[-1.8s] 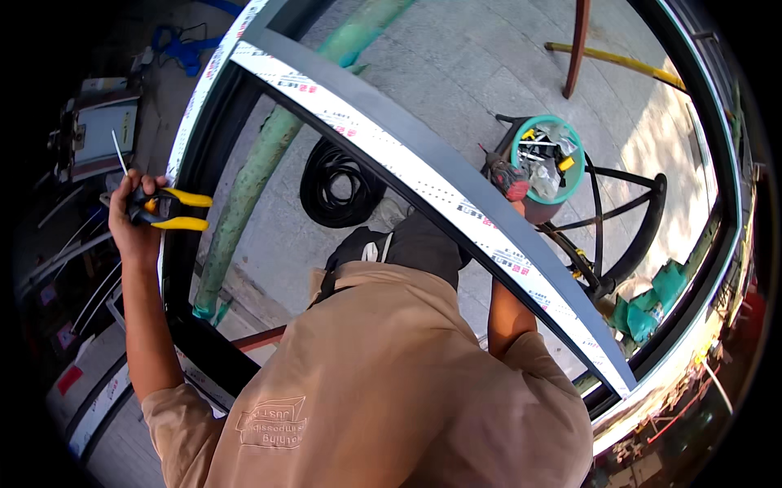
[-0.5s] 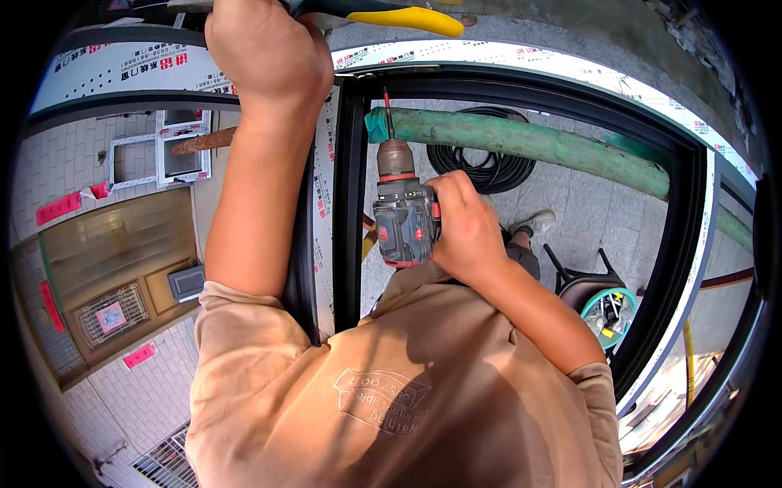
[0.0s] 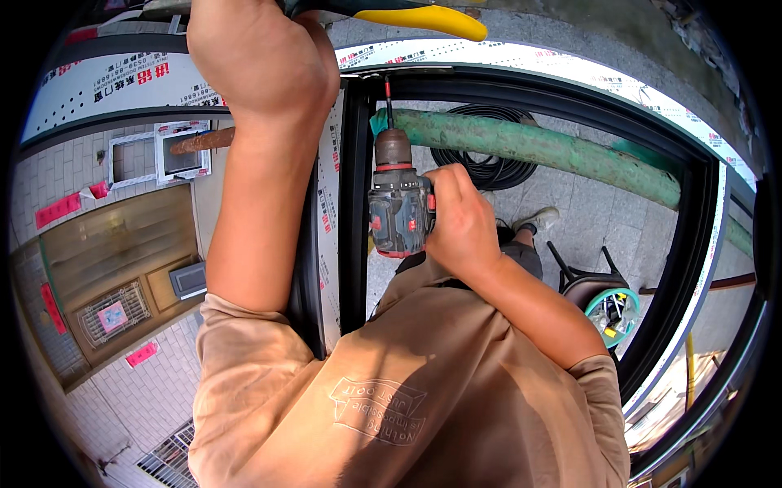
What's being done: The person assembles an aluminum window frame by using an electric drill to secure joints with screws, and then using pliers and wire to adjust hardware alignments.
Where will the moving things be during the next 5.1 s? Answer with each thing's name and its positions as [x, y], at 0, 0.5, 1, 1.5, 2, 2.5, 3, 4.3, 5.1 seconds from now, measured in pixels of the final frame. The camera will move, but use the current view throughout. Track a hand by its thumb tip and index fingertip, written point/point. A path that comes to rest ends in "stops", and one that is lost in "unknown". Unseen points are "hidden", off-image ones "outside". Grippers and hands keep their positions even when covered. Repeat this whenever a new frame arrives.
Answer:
grey and red cordless drill: [398, 199] [406, 199] [414, 200] [398, 201] [396, 202] [394, 214] [509, 255] [603, 319] hidden
yellow-handled pliers with thin metal rod: [354, 10] [357, 8] [358, 9] [362, 14] [363, 15] [365, 14] [336, 7] outside [404, 324]
left hand: outside outside outside outside outside outside outside outside [455, 375]/[429, 355]
right hand: [430, 213]/[432, 185] [436, 212]/[436, 183] [422, 215]/[434, 182] [409, 213]/[424, 188] [408, 212]/[420, 188] [406, 229]/[410, 194] [510, 279]/[519, 244] [591, 323]/[597, 332] unknown

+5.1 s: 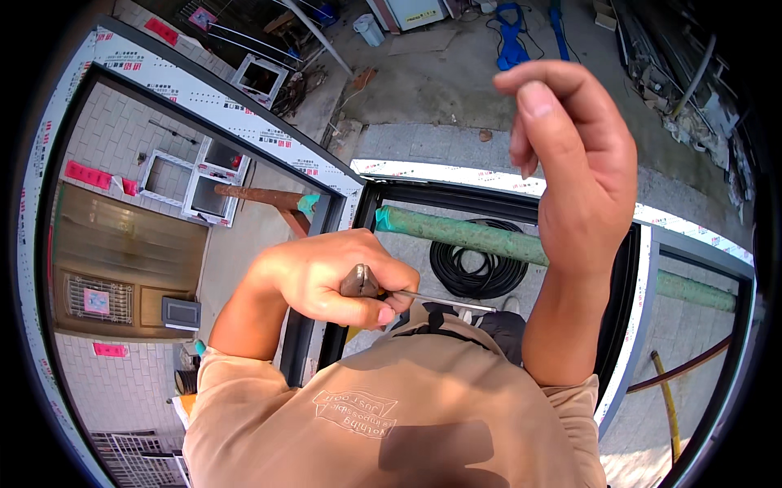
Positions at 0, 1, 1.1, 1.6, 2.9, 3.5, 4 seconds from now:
yellow-handled pliers with thin metal rod: [364, 285] [288, 408] [289, 405] [303, 378] [278, 355] [283, 329] [277, 297]
hinged aluminum window sash with white film: [220, 107] [260, 97] [264, 94] outside [268, 138] [307, 152] [307, 152]
left hand: [385, 320]/[375, 315] [298, 401]/[299, 405] [294, 396]/[298, 398] [305, 357]/[307, 361] [246, 337]/[258, 336] [251, 299]/[262, 304] [252, 272]/[263, 278]
right hand: [526, 103]/[498, 95] [197, 93]/[207, 86] [200, 93]/[209, 84] [216, 83]/[221, 70] [217, 103]/[215, 76] [383, 192]/[388, 160] [381, 196]/[392, 171]

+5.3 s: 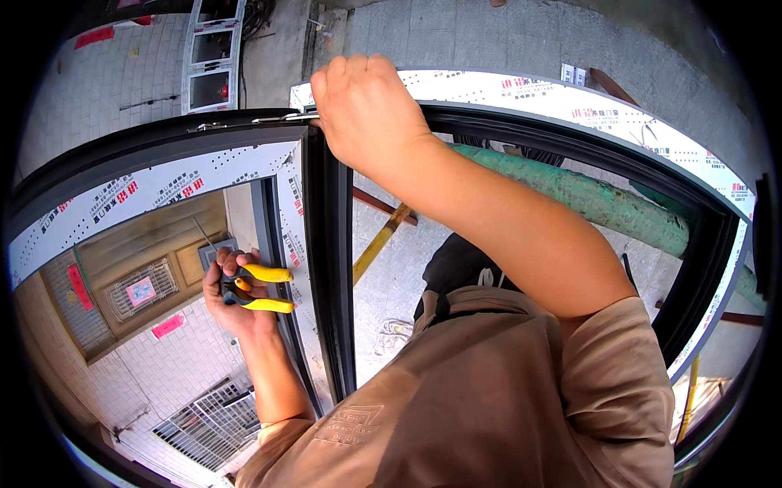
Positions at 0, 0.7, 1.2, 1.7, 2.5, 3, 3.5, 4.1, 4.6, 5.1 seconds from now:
yellow-handled pliers with thin metal rod: [247, 288] [241, 267] [237, 254] [239, 260] [244, 259] [244, 310] [262, 323] stops
left hand: [212, 265]/[221, 265] [224, 240]/[230, 246] [225, 234]/[229, 234] [224, 236]/[233, 242] [229, 235]/[234, 236] [199, 282]/[210, 284] [216, 302]/[235, 299] [225, 311]/[244, 306] stops
right hand: [325, 115]/[342, 90] [328, 85]/[338, 66] [323, 75]/[333, 61] [325, 81]/[334, 66] [324, 78]/[335, 61] [344, 86]/[342, 68] [344, 103]/[345, 75] [345, 123]/[357, 90] [351, 122]/[357, 94] [355, 115]/[357, 96]

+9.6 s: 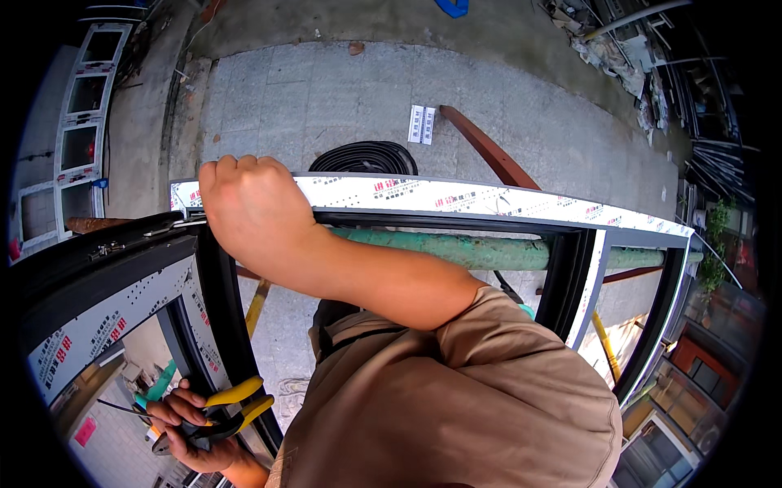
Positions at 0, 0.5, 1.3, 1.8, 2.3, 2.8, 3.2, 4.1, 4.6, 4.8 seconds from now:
left hand: [168, 428]/[176, 419] [170, 427]/[180, 416] [171, 426]/[181, 413] [169, 420]/[178, 405] [168, 425]/[176, 412] [166, 425]/[175, 411] [166, 427]/[176, 417] [172, 438]/[187, 433] [174, 436]/[187, 430] [174, 434]/[186, 426]
right hand: [229, 201]/[231, 192] [234, 209]/[238, 186] [229, 219]/[236, 186] [235, 215]/[242, 178] [255, 216]/[276, 184] [257, 214]/[276, 185] [272, 195]/[275, 186] [274, 223]/[271, 179] [272, 222]/[270, 177] [268, 217]/[274, 183]

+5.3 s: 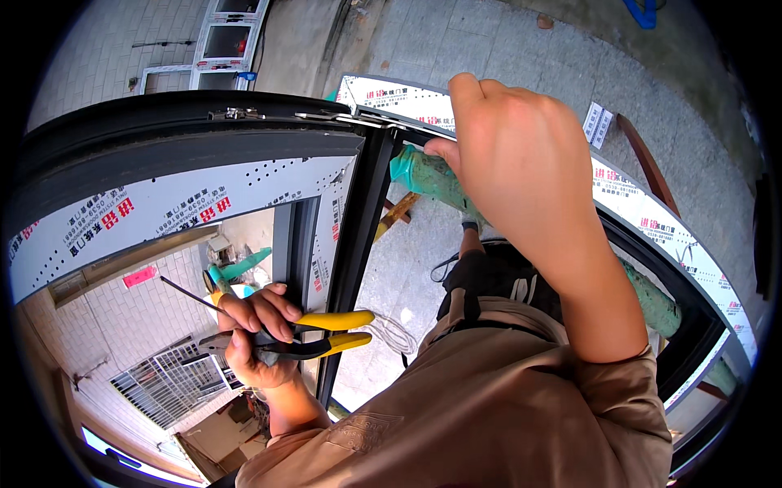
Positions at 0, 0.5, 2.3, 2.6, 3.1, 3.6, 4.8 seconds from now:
yellow-handled pliers with thin metal rod: [279, 340] [278, 338] [278, 338] [277, 339] [279, 339] [278, 338] [326, 377]
left hand: [234, 335]/[252, 327] [235, 328]/[253, 315] [235, 328]/[254, 315] [236, 328]/[255, 315] [237, 328]/[256, 315] [239, 326]/[257, 313] [278, 351]/[300, 341]
right hand: [451, 137]/[480, 124] [444, 134]/[478, 119] [439, 146]/[474, 122] [442, 141]/[471, 121] [445, 139]/[474, 121] [444, 144]/[473, 118] [426, 211]/[459, 133]

